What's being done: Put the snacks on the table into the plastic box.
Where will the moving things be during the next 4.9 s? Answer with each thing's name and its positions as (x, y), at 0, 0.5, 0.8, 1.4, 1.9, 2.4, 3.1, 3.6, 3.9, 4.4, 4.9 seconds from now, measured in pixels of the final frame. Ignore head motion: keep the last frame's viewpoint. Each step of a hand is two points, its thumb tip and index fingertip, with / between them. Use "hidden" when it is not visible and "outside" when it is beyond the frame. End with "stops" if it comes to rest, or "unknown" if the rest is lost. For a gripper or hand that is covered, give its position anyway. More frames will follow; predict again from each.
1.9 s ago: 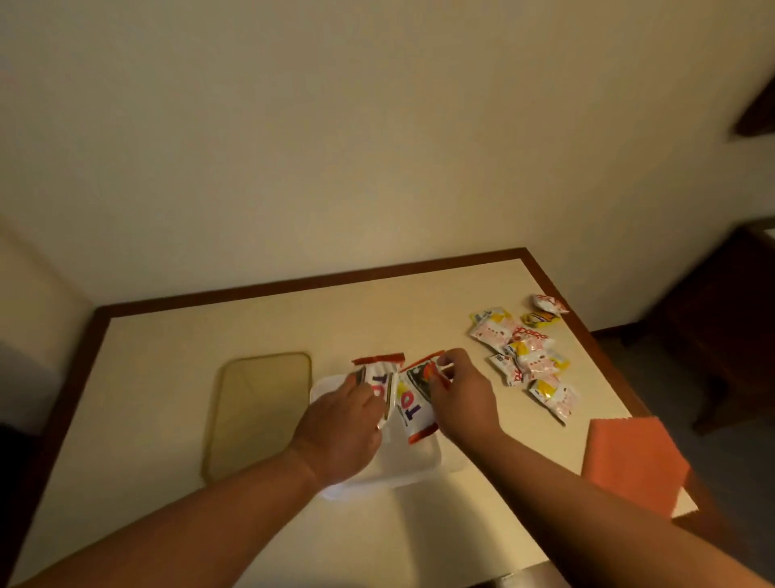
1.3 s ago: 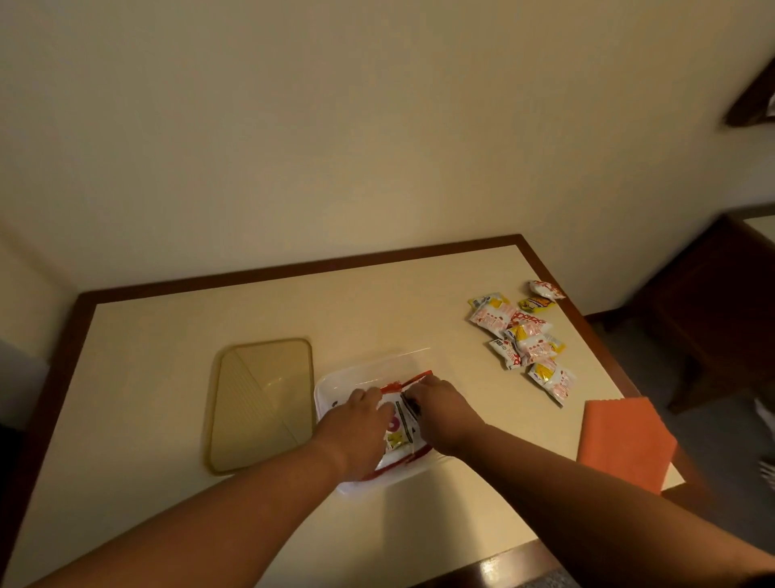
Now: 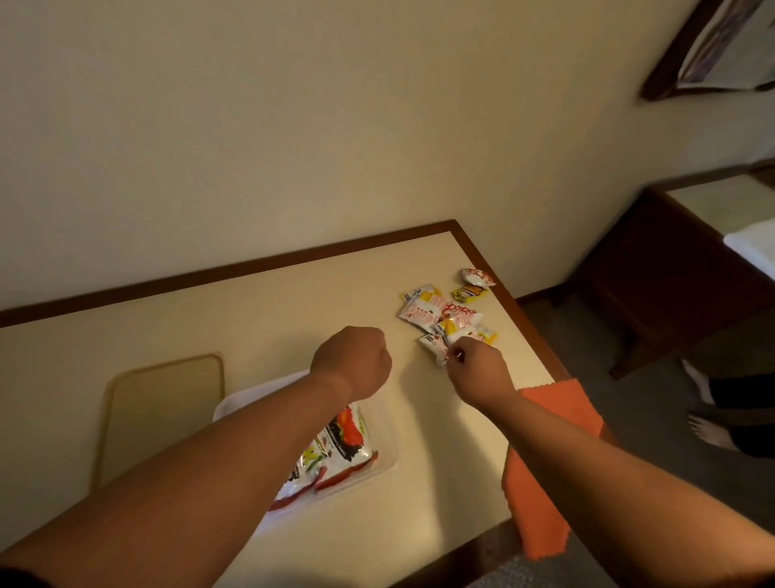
white Popo snack packet: (423, 312) (430, 304) (423, 307) (304, 367) (300, 423) (289, 424) (274, 425) stops
white Popo snack packet: (457, 330) (462, 327) (461, 327) (362, 362) (327, 412) (348, 408) stops
white Popo snack packet: (434, 347) (434, 347) (434, 347) (434, 347) (434, 347) (434, 347) (453, 349) (408, 330) (297, 414) (298, 461) (285, 476)
white Popo snack packet: (484, 373) (484, 373) (484, 373) (484, 373) (484, 373) (484, 373) (479, 370) (456, 334) (364, 387) (341, 453) (340, 463)
left hand: (379, 349)/(377, 357) (430, 307)/(409, 300) (426, 320)/(407, 314) (299, 379)/(295, 371) (288, 455)/(290, 436) (331, 383)/(320, 396) (451, 348)/(427, 338) (406, 335)/(401, 325) (298, 415)/(298, 387) (293, 459)/(299, 423) (290, 454)/(306, 440)
right hand: (454, 358)/(447, 361) (454, 339)/(474, 327) (461, 339)/(466, 329) (373, 373)/(375, 367) (337, 433)/(334, 409) (380, 379)/(369, 377) (487, 375)/(496, 369) (470, 336)/(466, 332) (377, 395)/(370, 391) (343, 442)/(323, 433) (329, 444)/(324, 429)

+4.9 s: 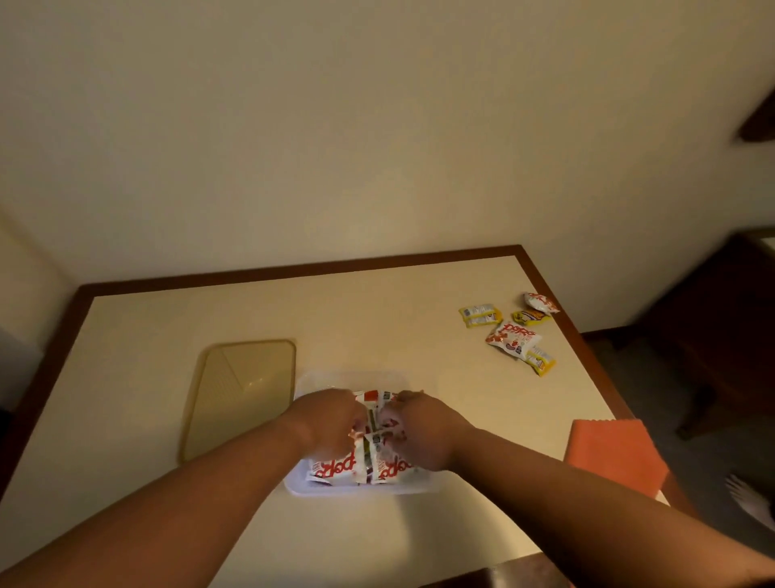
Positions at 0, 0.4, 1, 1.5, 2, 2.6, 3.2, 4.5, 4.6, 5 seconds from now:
white Popo snack packet: (513, 339) (513, 339) (522, 340) (510, 323) (364, 375) (349, 411) (352, 425) (342, 425) (344, 424) (343, 433)
white Popo snack packet: (540, 303) (540, 303) (540, 302) (541, 290) (426, 362) (392, 412) (387, 424) (387, 421) (386, 421) (394, 416)
left hand: (352, 435)/(366, 426) (463, 347)/(464, 354) (524, 340)/(489, 326) (505, 330)/(493, 332) (362, 376)/(363, 364) (337, 407)/(329, 399) (333, 430)/(353, 401) (341, 445)/(362, 421) (344, 443)/(364, 416) (416, 364)/(422, 362)
right hand: (387, 433)/(383, 420) (531, 352)/(523, 352) (546, 304)/(557, 314) (548, 297)/(557, 299) (445, 362)/(438, 350) (418, 411)/(407, 394) (391, 429)/(388, 408) (385, 434)/(374, 421) (382, 436)/(372, 425) (473, 372)/(467, 375)

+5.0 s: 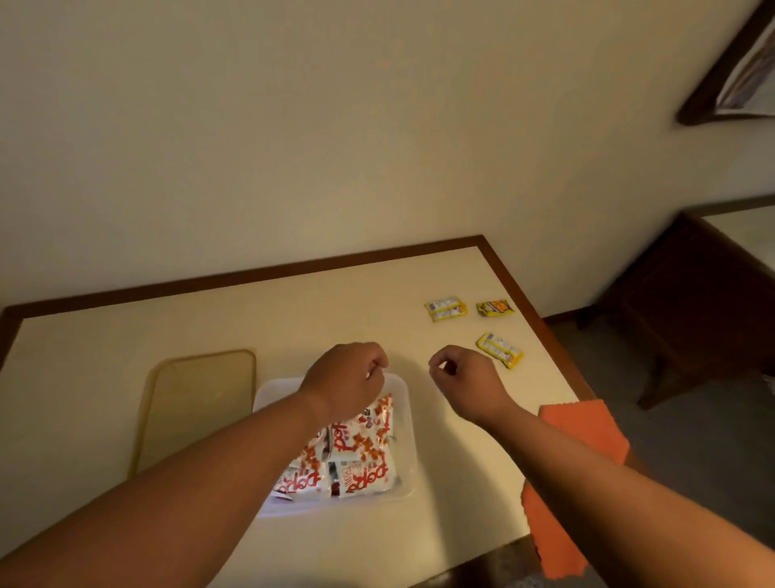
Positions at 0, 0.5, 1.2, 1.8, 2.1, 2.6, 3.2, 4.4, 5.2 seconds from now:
small yellow snack packet: (446, 308) (450, 307) (410, 318) (308, 454) (308, 483) (288, 501) stops
small yellow snack packet: (499, 349) (491, 346) (467, 329) (356, 449) (345, 482) (351, 482) stops
small yellow snack packet: (494, 308) (494, 308) (494, 308) (494, 308) (494, 308) (494, 308) (494, 308) (384, 411) (363, 439)
clear plastic box: (335, 445) (335, 445) (335, 445) (335, 445) (335, 445) (338, 442) (403, 413) (325, 444) (335, 454)
left hand: (378, 367)/(385, 364) (452, 329)/(454, 321) (411, 314)/(419, 307) (306, 441)/(310, 449) (298, 470)/(305, 473) (344, 390)/(355, 371) (428, 338)/(433, 337) (258, 405)/(288, 383) (195, 418)/(193, 405)
right hand: (437, 369)/(431, 373) (497, 358)/(498, 341) (475, 321)/(463, 321) (363, 436)/(356, 442) (358, 468)/(346, 470) (409, 396)/(402, 400) (506, 326)/(506, 333) (401, 407)/(394, 394) (358, 388)/(351, 394)

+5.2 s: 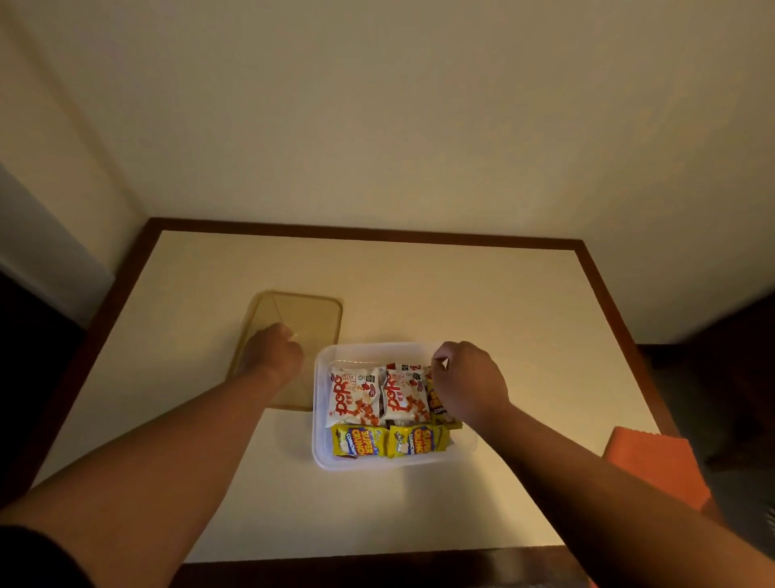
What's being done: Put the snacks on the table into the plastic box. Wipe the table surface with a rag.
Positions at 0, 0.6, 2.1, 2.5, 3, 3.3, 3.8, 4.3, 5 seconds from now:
yellowish plastic box lid: (288, 348) (279, 348) (387, 397) (380, 399) (373, 386) (316, 370) stops
orange rag: (654, 470) (654, 470) (654, 470) (654, 470) (654, 470) (654, 470) (646, 503) (653, 464) (500, 395)
left hand: (291, 345)/(289, 335) (289, 376)/(206, 346) (380, 443)/(358, 403) (379, 394)/(338, 350) (368, 377)/(332, 338) (433, 373)/(432, 348) (564, 460)/(566, 453) (591, 441)/(582, 432) (467, 368)/(476, 361)
right hand: (443, 356)/(433, 361) (410, 353)/(402, 358) (451, 393)/(468, 364) (402, 405)/(421, 358) (394, 388)/(415, 343) (504, 382)/(505, 371) (661, 500)/(689, 518) (645, 454)/(649, 441) (540, 390)/(521, 370)

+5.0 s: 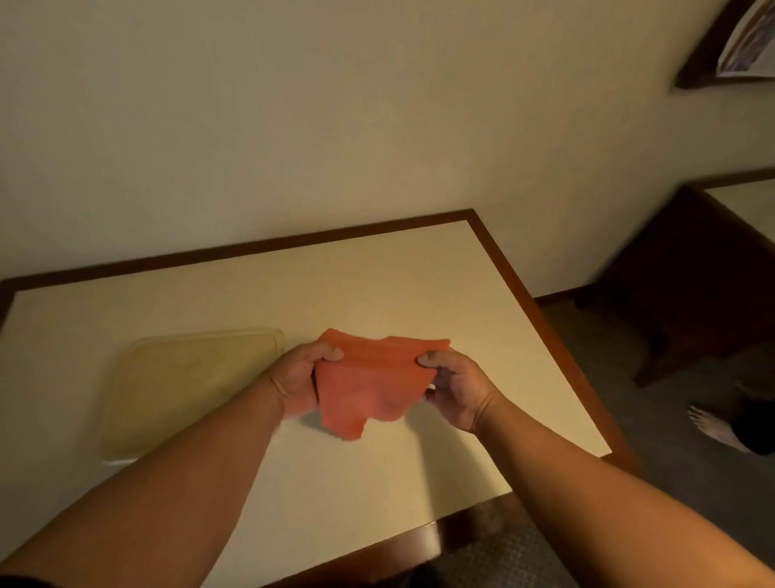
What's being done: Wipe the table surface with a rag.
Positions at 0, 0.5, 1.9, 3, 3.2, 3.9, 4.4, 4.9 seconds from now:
orange rag: (375, 378) (414, 382) (488, 372) (527, 392) (483, 313) (475, 290) (495, 344) (401, 289)
left hand: (347, 359)/(363, 349) (382, 360)/(369, 360) (400, 356)/(397, 336) (393, 344)/(379, 331) (391, 344)/(378, 330) (381, 341)/(360, 330) (370, 324)/(358, 311) (362, 323)/(344, 305)
right hand: (417, 362)/(404, 348) (458, 350)/(476, 364) (455, 350)/(475, 328) (492, 392)/(499, 356) (453, 300)/(466, 278) (447, 276)/(461, 255) (464, 344)/(468, 312) (377, 287)/(378, 265)

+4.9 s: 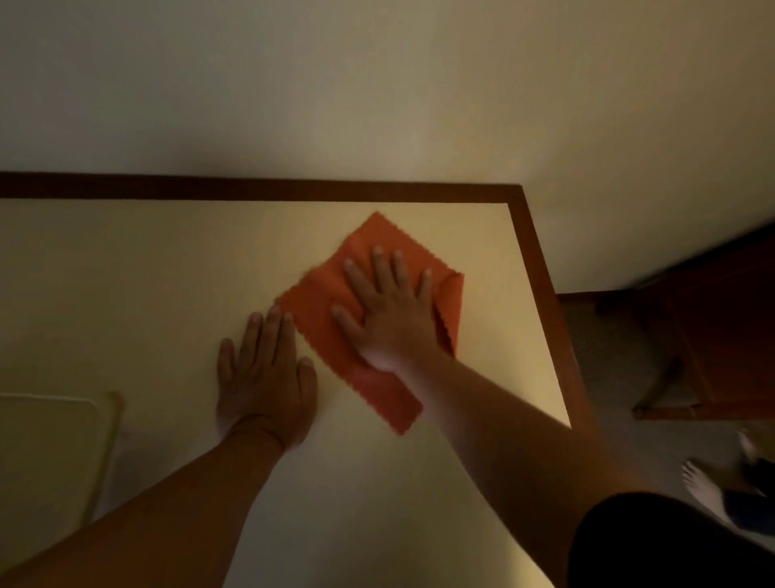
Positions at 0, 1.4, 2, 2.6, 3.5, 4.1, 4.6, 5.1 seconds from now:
yellowish plastic box lid: (51, 467) (51, 467) outside outside outside stops
orange rag: (378, 315) (358, 288) (380, 379) (222, 291) (241, 537) outside outside outside
left hand: (302, 363)/(283, 320) (293, 359)/(277, 319) (187, 394)/(185, 361) (127, 356)/(117, 328) (116, 356)/(121, 330) (108, 414)/(128, 372) outside/(47, 549) outside
right hand: (338, 306)/(351, 262) (315, 283)/(327, 240) (314, 351)/(351, 300) (151, 279)/(184, 232) (192, 537)/(219, 457) outside outside outside/(17, 578)

